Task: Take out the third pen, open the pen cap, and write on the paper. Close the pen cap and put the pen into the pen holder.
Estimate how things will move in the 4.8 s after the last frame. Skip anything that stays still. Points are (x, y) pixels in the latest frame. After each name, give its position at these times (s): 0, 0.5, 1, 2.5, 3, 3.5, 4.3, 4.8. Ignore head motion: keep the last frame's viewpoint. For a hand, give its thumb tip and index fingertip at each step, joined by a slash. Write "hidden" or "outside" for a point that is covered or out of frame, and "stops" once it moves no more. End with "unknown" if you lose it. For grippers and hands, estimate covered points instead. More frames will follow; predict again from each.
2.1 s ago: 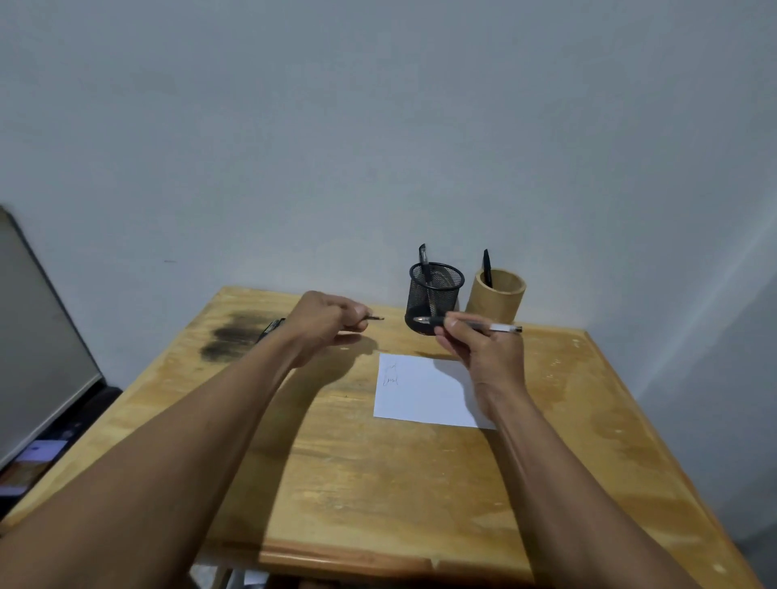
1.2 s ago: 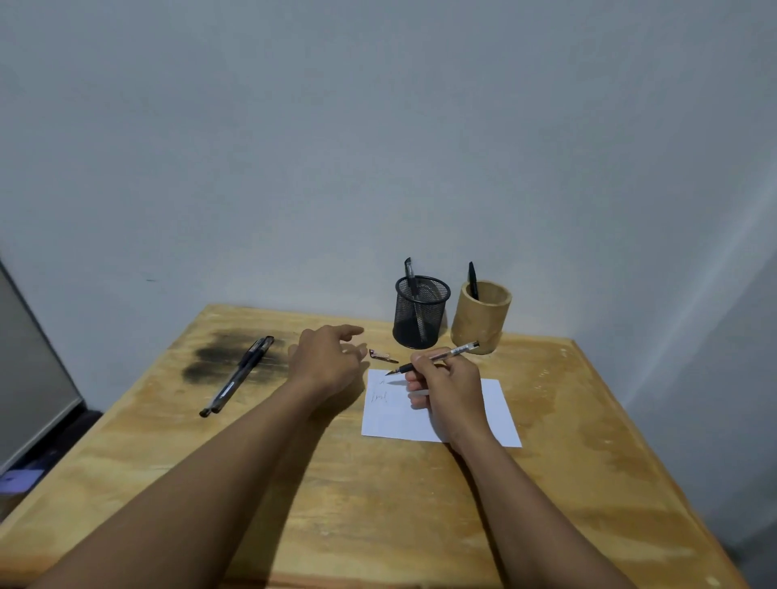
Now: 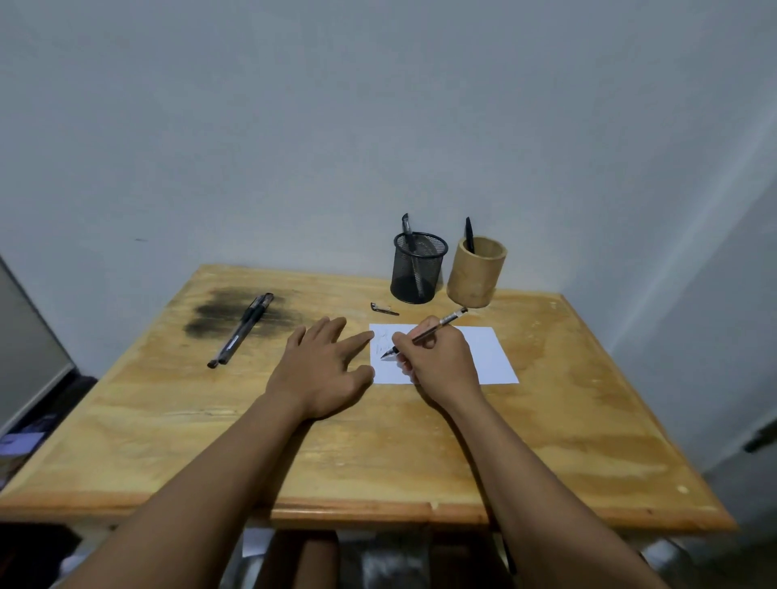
clear gel pen with black grip: (425, 334) (421, 334) (425, 337) (453, 312) (457, 299) (470, 290) (460, 289) (453, 288)
clear pen cap with black clip: (384, 310) (384, 310) (384, 310) (384, 310) (386, 300) (394, 291) (412, 290) (408, 288)
left hand: (368, 364)/(371, 326) (369, 365)/(371, 326) (369, 364)/(371, 327) (365, 299)/(365, 286) (373, 297)/(380, 298) (387, 289)/(390, 289) (400, 288)/(405, 287) (396, 287)/(404, 286)
right hand: (397, 332)/(400, 346) (394, 332)/(399, 345) (400, 338)/(405, 347) (432, 306)/(424, 311) (438, 292)/(437, 292) (449, 281)/(448, 281) (440, 284)/(439, 284) (434, 283)/(433, 282)

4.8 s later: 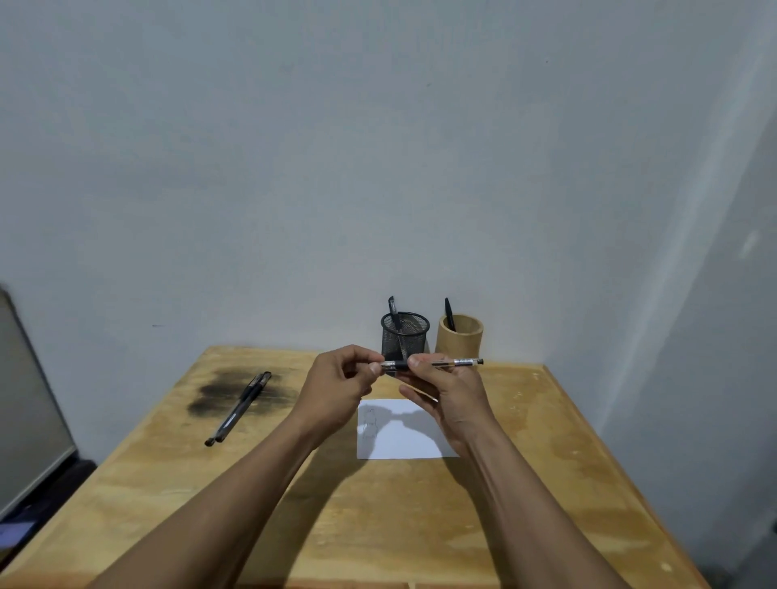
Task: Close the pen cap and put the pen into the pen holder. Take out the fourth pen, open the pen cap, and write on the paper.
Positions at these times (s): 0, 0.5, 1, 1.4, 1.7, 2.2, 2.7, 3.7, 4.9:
clear gel pen with black grip: (430, 364) (415, 363) (433, 352) (424, 288) (407, 312) (397, 334) stops
clear pen cap with black clip: (387, 366) (378, 355) (415, 312) (432, 260) (408, 285) (389, 307) stops
clear gel pen with black grip: (239, 408) (239, 408) (239, 408) (239, 408) (239, 408) (239, 408) (241, 410) (246, 415) (409, 370)
left hand: (376, 366)/(383, 365) (368, 351)/(375, 347) (388, 327)/(390, 316) (408, 351)/(378, 317) (408, 357)/(392, 331) (400, 357)/(376, 328) (276, 382)/(263, 357) (230, 425)/(230, 424) (362, 367)/(369, 370)
right hand: (408, 361)/(409, 360) (426, 366)/(425, 364) (425, 334)/(426, 333) (426, 278)/(428, 277) (405, 301)/(409, 300) (405, 304)/(407, 300) (301, 360)/(300, 350) (263, 401)/(259, 409) (385, 370)/(384, 370)

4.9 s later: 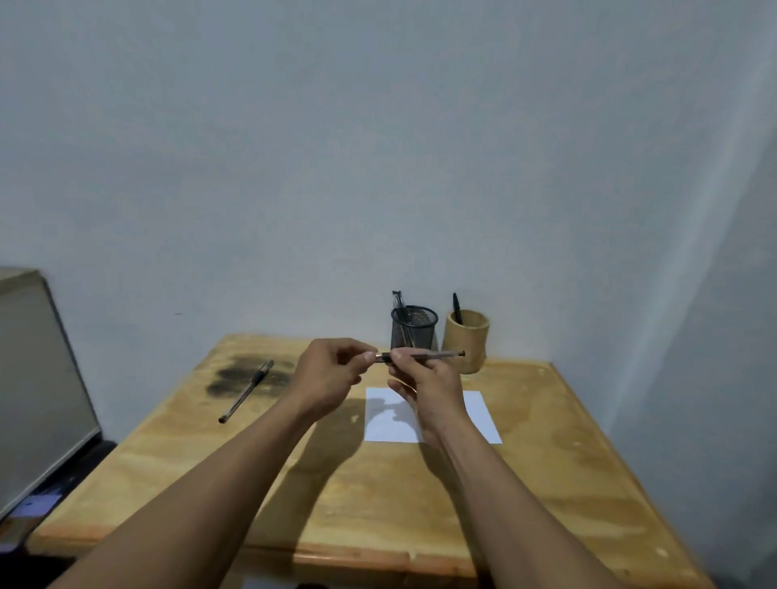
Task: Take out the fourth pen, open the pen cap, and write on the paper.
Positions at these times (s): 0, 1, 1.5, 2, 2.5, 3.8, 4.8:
clear gel pen with black grip: (415, 356) (425, 357) (446, 355) (439, 376) (432, 378) (409, 401) (420, 400)
clear pen cap with black clip: (378, 358) (387, 356) (358, 360) (376, 372) stops
left hand: (371, 352)/(377, 355) (379, 348)/(384, 352) (355, 356)/(360, 360) (369, 363)/(371, 366) (374, 363)/(374, 366) (362, 427)/(366, 394) (361, 426)/(366, 393)
right hand: (392, 355)/(391, 355) (403, 355)/(402, 353) (422, 351)/(420, 352) (415, 373)/(410, 378) (409, 376)/(404, 380) (386, 405)/(389, 414) (396, 408)/(400, 414)

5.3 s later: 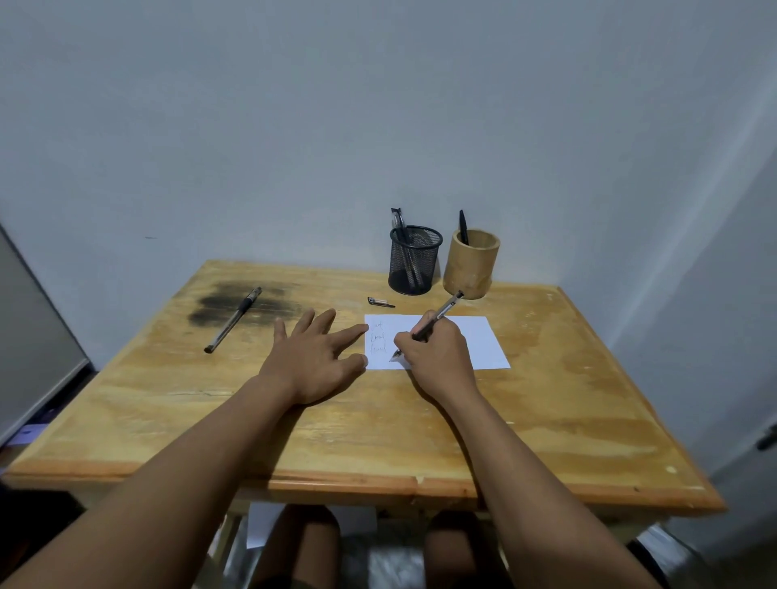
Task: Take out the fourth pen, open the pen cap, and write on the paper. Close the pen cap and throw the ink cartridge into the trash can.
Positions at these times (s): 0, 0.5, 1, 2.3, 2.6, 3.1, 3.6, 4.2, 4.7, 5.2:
clear gel pen with black grip: (427, 325) (436, 319) (455, 293) (476, 276) (471, 285) (493, 280) (657, 343) (697, 521) (641, 560) hidden
clear pen cap with black clip: (380, 302) (380, 302) (381, 303) (428, 275) (429, 285) (458, 279) (616, 328) (676, 509) (627, 547) hidden
left hand: (361, 354)/(365, 321) (358, 339)/(362, 322) (375, 293)/(377, 295) (414, 272)/(424, 273) (414, 280)/(423, 283) (440, 273)/(450, 274) (591, 354)/(569, 328) (640, 419)/(609, 373) (647, 430)/(618, 371) (648, 429)/(621, 371)
right hand: (402, 336)/(406, 342) (409, 318)/(410, 327) (435, 285)/(429, 292) (449, 270)/(448, 271) (449, 279)/(444, 280) (480, 280)/(470, 273) (660, 344)/(645, 335) (687, 519)/(677, 511) (648, 571)/(637, 562) (646, 554)/(650, 550)

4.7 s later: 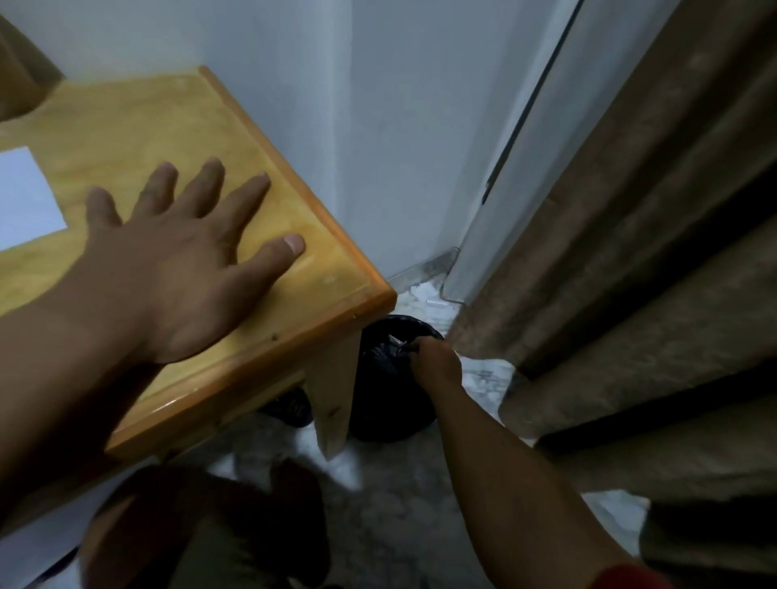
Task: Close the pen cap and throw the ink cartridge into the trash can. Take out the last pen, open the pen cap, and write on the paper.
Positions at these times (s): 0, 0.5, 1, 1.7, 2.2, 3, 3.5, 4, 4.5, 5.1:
right hand: (414, 354)/(407, 350) (410, 342)/(414, 334) (417, 284)/(430, 265) outside outside unknown

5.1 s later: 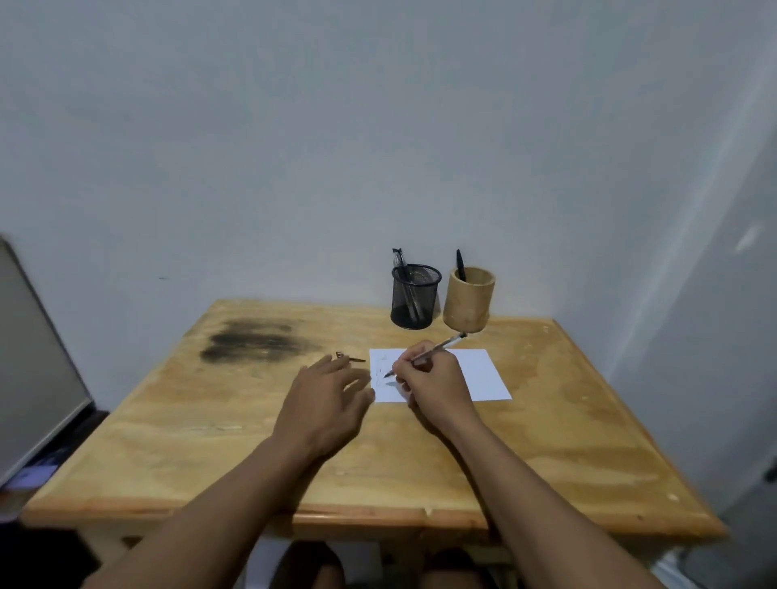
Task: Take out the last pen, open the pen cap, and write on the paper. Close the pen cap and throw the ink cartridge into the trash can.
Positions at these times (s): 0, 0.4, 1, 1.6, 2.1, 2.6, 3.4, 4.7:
clear gel pen with black grip: (426, 353) (414, 364) (422, 361) (432, 350) (438, 334) (467, 320) (469, 309) (523, 330)
clear pen cap with black clip: (351, 358) (351, 358) (351, 358) (351, 358) (363, 356) (408, 331) (426, 313) (488, 321)
left hand: (368, 387)/(368, 376) (365, 391)/(372, 375) (366, 390)/(372, 374) (355, 386)/(364, 379) (350, 354)/(350, 352) (396, 326)/(398, 326) (420, 309)/(425, 310) (484, 322)/(473, 308)
right hand: (399, 360)/(397, 367) (388, 372)/(396, 381) (396, 373)/(402, 381) (404, 352)/(405, 362) (422, 329)/(418, 336) (449, 316)/(446, 317) (453, 306)/(452, 306) (518, 330)/(513, 327)

